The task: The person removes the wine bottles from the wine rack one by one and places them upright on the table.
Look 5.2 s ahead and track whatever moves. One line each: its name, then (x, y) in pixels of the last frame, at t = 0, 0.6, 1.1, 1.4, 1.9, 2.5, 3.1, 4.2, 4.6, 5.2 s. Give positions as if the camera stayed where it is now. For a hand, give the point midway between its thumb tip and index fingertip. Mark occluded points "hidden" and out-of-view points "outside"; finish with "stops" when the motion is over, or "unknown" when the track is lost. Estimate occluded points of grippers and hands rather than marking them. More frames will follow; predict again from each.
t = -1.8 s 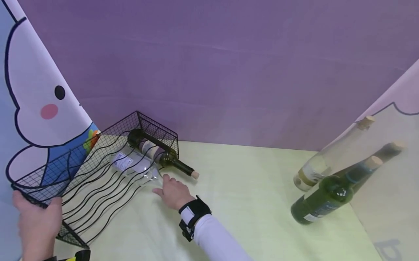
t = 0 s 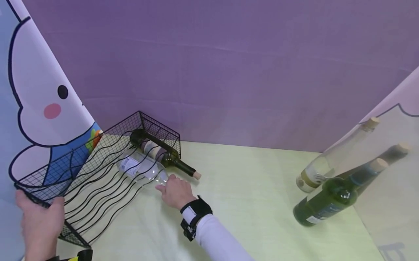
short clear glass bottle with white label: (146, 170) (150, 172) (152, 175) (153, 175) (157, 178) (163, 180) (166, 183) (177, 187) (178, 182) (183, 171)
right hand: (165, 184) (169, 189) (173, 189) (173, 189) (177, 192) (184, 193) (189, 195) (199, 198) (200, 193) (203, 187)

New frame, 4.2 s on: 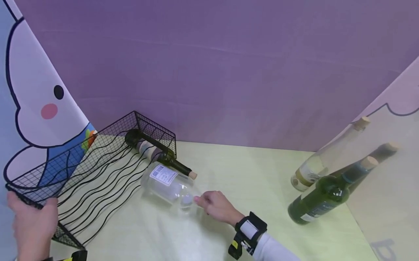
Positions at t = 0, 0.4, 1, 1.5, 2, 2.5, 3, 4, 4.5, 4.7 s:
short clear glass bottle with white label: (173, 186) (174, 182) (179, 171) (184, 160) (192, 153) (204, 148) (220, 147) (234, 155) (237, 159) (239, 160)
right hand: (195, 198) (196, 192) (199, 187) (203, 179) (206, 174) (215, 170) (226, 168) (238, 171) (240, 173) (241, 173)

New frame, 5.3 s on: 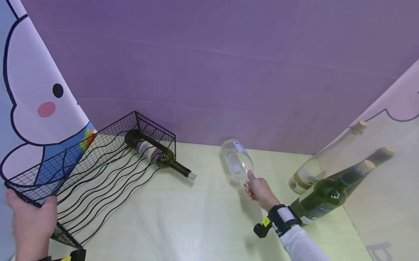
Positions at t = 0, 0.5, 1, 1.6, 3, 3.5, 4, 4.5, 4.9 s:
short clear glass bottle with white label: (240, 163) (239, 163) (239, 162) (242, 158) (247, 152) (235, 152) (223, 153) stops
right hand: (242, 175) (240, 176) (238, 180) (252, 166) (260, 148) (236, 146) (215, 152) (220, 147) (222, 147)

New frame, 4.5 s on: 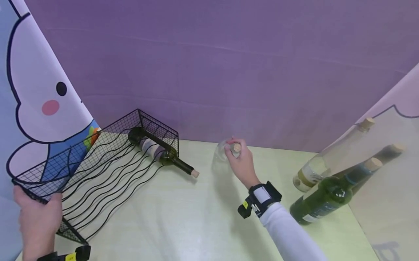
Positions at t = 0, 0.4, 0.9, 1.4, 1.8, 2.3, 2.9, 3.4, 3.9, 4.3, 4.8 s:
short clear glass bottle with white label: (227, 151) (226, 152) (226, 155) (227, 158) (230, 159) (231, 160) (236, 160) (249, 162) (256, 162) (270, 164) (284, 167)
right hand: (223, 144) (225, 145) (228, 140) (228, 136) (230, 134) (230, 136) (235, 137) (249, 138) (257, 139) (271, 140) (290, 144)

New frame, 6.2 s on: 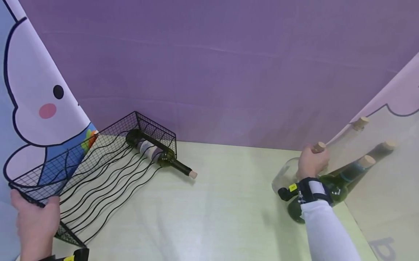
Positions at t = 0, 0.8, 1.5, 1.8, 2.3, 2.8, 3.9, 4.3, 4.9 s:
right hand: (303, 145) (309, 136) (298, 125) (276, 121) (227, 129) (197, 153) (186, 171) stops

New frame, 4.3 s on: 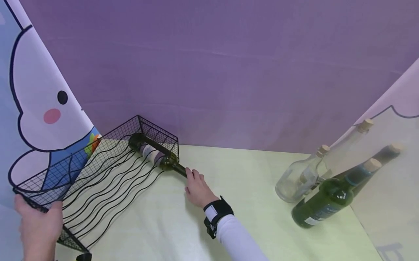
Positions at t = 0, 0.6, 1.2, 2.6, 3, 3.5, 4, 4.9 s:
dark green wine bottle with purple and white label: (158, 155) (160, 155) (163, 157) (169, 162) (171, 164) (175, 166) (179, 167) (189, 171)
right hand: (186, 174) (188, 172) (191, 174) (188, 176) (191, 177) (195, 179) (198, 181) (210, 182)

